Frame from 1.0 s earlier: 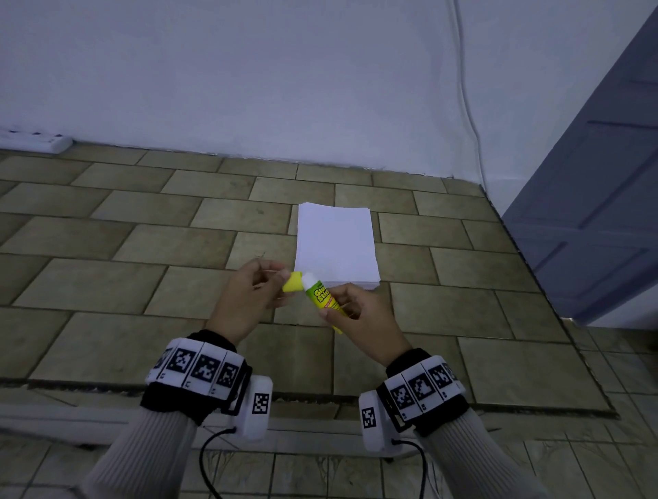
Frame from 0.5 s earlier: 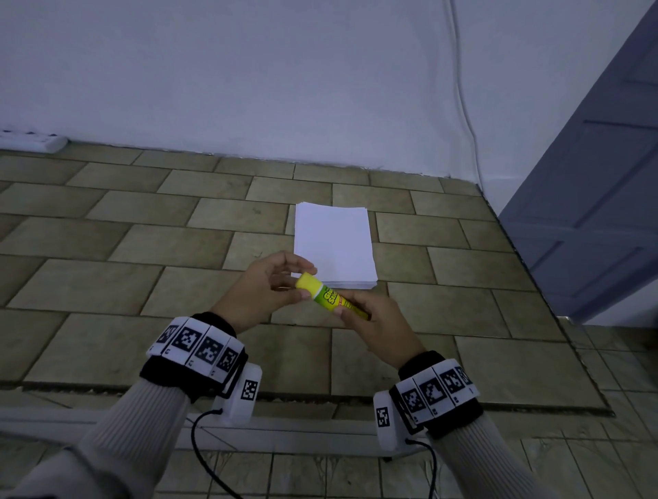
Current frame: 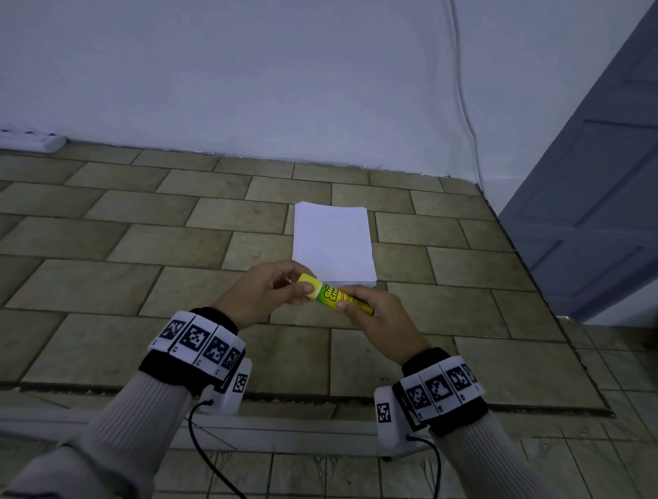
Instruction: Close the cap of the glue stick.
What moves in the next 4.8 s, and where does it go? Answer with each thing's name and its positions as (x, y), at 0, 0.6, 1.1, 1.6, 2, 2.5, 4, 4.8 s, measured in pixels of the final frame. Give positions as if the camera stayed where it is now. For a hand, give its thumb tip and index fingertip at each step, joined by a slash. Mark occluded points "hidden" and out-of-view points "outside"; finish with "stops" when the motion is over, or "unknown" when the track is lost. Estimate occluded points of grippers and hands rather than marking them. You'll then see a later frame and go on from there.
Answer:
yellow and green glue stick: (340, 299) (340, 299) (336, 299) (341, 301) (344, 301) (345, 302) (342, 307) (387, 313)
yellow glue stick cap: (309, 285) (308, 289) (306, 288) (311, 288) (314, 291) (315, 293) (316, 293) (393, 292)
left hand: (309, 287)/(313, 283) (313, 281)/(311, 291) (309, 268)/(304, 292) (319, 280)/(319, 266) (307, 285)/(313, 294) (313, 283)/(315, 299) (326, 289)/(324, 295) (292, 326)/(279, 303)
right hand: (340, 301)/(332, 291) (339, 295)/(330, 290) (337, 297)/(328, 294) (342, 296)/(332, 299) (345, 300)/(334, 297) (346, 300)/(336, 294) (342, 302)/(332, 304) (379, 316)/(388, 307)

